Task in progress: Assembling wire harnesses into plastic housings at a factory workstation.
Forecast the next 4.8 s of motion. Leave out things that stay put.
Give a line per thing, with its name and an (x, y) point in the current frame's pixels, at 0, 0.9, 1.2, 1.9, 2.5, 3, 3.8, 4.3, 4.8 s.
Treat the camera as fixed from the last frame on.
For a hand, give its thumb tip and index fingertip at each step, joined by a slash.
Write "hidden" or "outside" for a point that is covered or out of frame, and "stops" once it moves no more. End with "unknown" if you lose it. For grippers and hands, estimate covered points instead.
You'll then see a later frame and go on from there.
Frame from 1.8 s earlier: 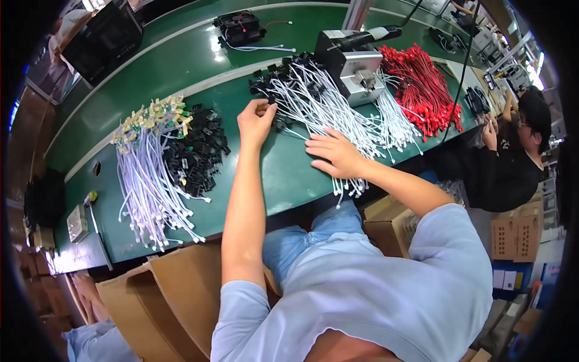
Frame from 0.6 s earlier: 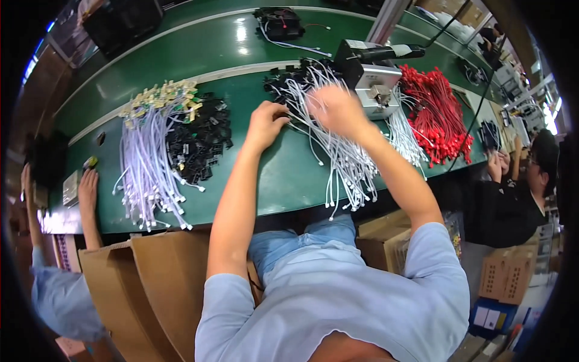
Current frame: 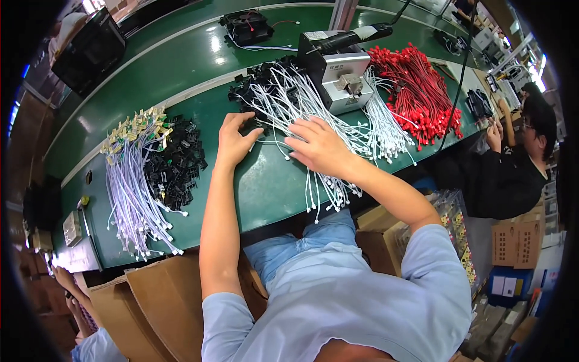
small bunch of white wires with black ends: hidden hidden hidden hidden hidden hidden hidden (377, 111) (394, 103)
left hand: (259, 130)/(252, 114) (245, 115)/(241, 112) (243, 119)/(240, 117) (249, 117)/(247, 115) (251, 119)/(249, 117) (242, 118)/(241, 116) stops
right hand: (295, 153)/(289, 139) (309, 121)/(303, 110) (294, 92)/(291, 90) (303, 85)/(300, 84) (275, 114)/(272, 105) (319, 170)/(324, 163) (379, 77)/(378, 83) (360, 75)/(370, 85) (396, 66)/(390, 69)

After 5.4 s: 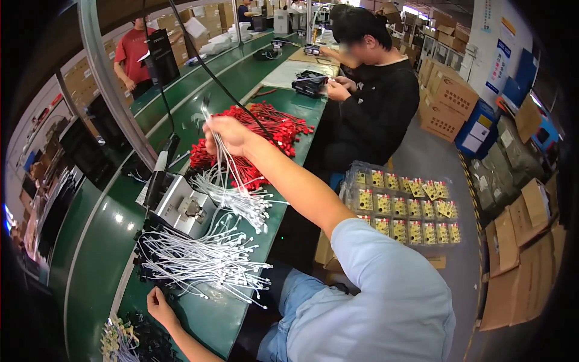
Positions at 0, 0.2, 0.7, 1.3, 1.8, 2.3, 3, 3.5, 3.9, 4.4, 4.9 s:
small bunch of white wires with black ends: (223, 156) (225, 171) (211, 178) (231, 167) (234, 175) (228, 168) (231, 298) (214, 326) (223, 342) (210, 347) (199, 354)
left hand: (156, 289)/(156, 288) (156, 287)/(155, 285) (153, 291)/(154, 289) (220, 227)/(219, 219) (234, 217)/(235, 213) (235, 202)/(230, 185) (245, 309)/(251, 309) outside outside outside outside
right hand: (204, 132)/(201, 139) (207, 142)/(204, 147) (198, 127)/(194, 139) (203, 119)/(200, 132) (204, 147)/(205, 155) (198, 127)/(198, 136) (209, 282)/(209, 287) (202, 280)/(196, 271) (206, 275)/(199, 246) (217, 307)/(212, 310) (211, 329)/(201, 332)

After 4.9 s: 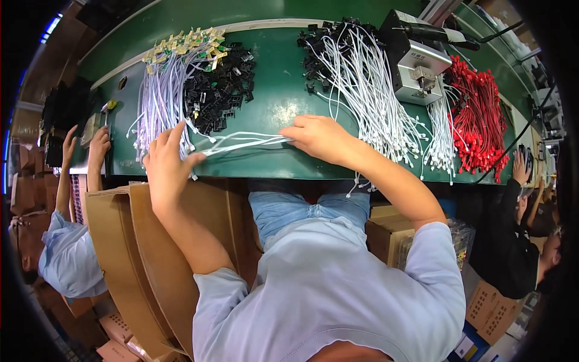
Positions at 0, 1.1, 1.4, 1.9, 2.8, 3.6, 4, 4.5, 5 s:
small bunch of white wires with black ends: (249, 141) (240, 147) stops
black plastic housing: hidden hidden hidden hidden hidden (305, 130) (318, 134) (303, 129) (288, 123)
left hand: (195, 153)/(181, 129) (300, 165)/(296, 140) (298, 162)/(297, 140) (273, 131)/(271, 114) (249, 87)/(247, 86) (317, 146)/(316, 136) (321, 150)/(318, 131) (308, 138)/(303, 128) (298, 141)/(293, 132)
right hand: (291, 143)/(283, 134) (312, 163)/(317, 126) (305, 161)/(311, 123) (321, 157)/(330, 125) (355, 134)/(354, 122) (330, 123)/(324, 122) (331, 115)/(320, 124) (342, 98)/(338, 106) (393, 93)/(388, 96)

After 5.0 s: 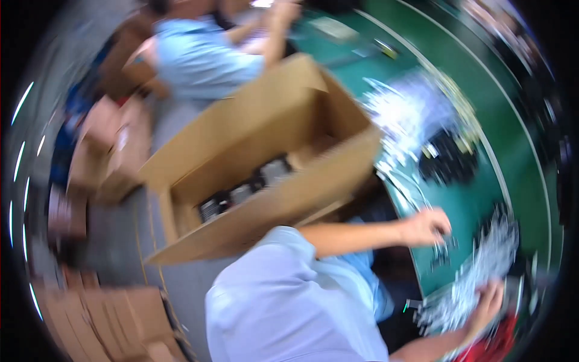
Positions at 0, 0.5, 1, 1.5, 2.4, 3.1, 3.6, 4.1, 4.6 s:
white wire harness: hidden hidden (405, 188) (408, 185) (413, 183) (421, 200) hidden hidden hidden
black plastic housing: (447, 227) (445, 214) (449, 213) (454, 218) stops
left hand: (438, 241)/(443, 234) (440, 221)/(455, 191) (446, 219)/(460, 193) (448, 224)/(472, 195) (448, 218)/(474, 198) (453, 216)/(481, 219) (453, 216)/(474, 222) (450, 217)/(477, 216) (450, 219)/(479, 213)
right hand: (494, 281)/(490, 279) (458, 242)/(461, 236) (449, 230)/(455, 228) (445, 240)/(454, 227) (446, 239)/(453, 227) (448, 238)/(457, 219) (447, 237)/(454, 217) (445, 240)/(444, 226) (446, 243)/(457, 221)

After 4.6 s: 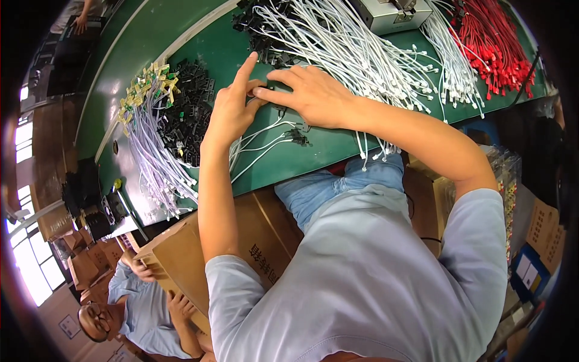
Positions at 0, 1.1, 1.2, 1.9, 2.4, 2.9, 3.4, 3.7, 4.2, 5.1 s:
white wire harness: hidden (228, 97) (221, 101) (214, 148) (205, 100) hidden (360, 20) stops
black plastic housing: (262, 89) (248, 66) (246, 63) (223, 60) hidden hidden hidden hidden hidden hidden
black plastic housing: hidden hidden hidden hidden hidden hidden hidden hidden (225, 80) (258, 102)
left hand: (263, 100)/(255, 55) (231, 104)/(215, 90) (223, 110)/(216, 104) (243, 140)/(236, 132) (248, 138)/(237, 135) (241, 150)/(224, 135) (272, 125)/(259, 117) (215, 94)/(208, 92) (226, 88)/(223, 87) (253, 113)/(250, 106)
right hand: (298, 103)/(263, 93) (244, 85)/(240, 73) (245, 79)/(236, 65) (234, 55)/(210, 72) unknown

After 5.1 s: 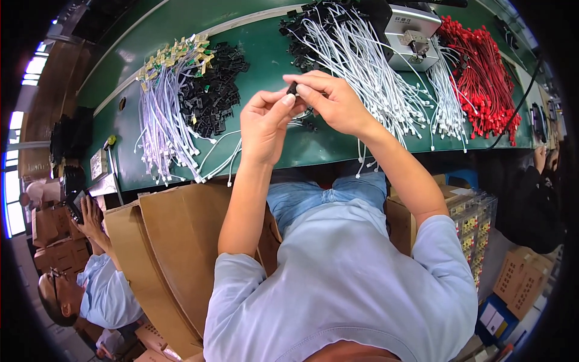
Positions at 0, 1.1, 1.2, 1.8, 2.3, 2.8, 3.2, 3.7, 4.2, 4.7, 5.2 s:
white wire harness: hidden (295, 110) (299, 110) (245, 131) (227, 137) (225, 138) (233, 132) (282, 103) (230, 132) (235, 130) (270, 105)
black plastic housing: (292, 90) (283, 116) (283, 120) (289, 119) (281, 103) (288, 92) (292, 98) (296, 98) (302, 98) (288, 97) (351, 40)
left hand: (286, 97)/(284, 91) (290, 117)/(285, 108) (293, 120)/(289, 110) (294, 125)/(292, 109) (284, 114)/(269, 84) (289, 102)/(286, 89) (293, 107)/(279, 71) (293, 107)/(291, 61) (291, 106)/(307, 71) (289, 111)/(266, 69) (262, 122)/(259, 100)
right hand: (299, 88)/(285, 77) (323, 123)/(321, 114) (326, 119)/(323, 108) (328, 112)/(323, 100) (307, 103)/(307, 97) (313, 110)/(303, 98) (313, 112)/(303, 101) (313, 112)/(301, 102) (314, 112)/(291, 105) (280, 111)/(303, 109) (358, 34)/(341, 54)

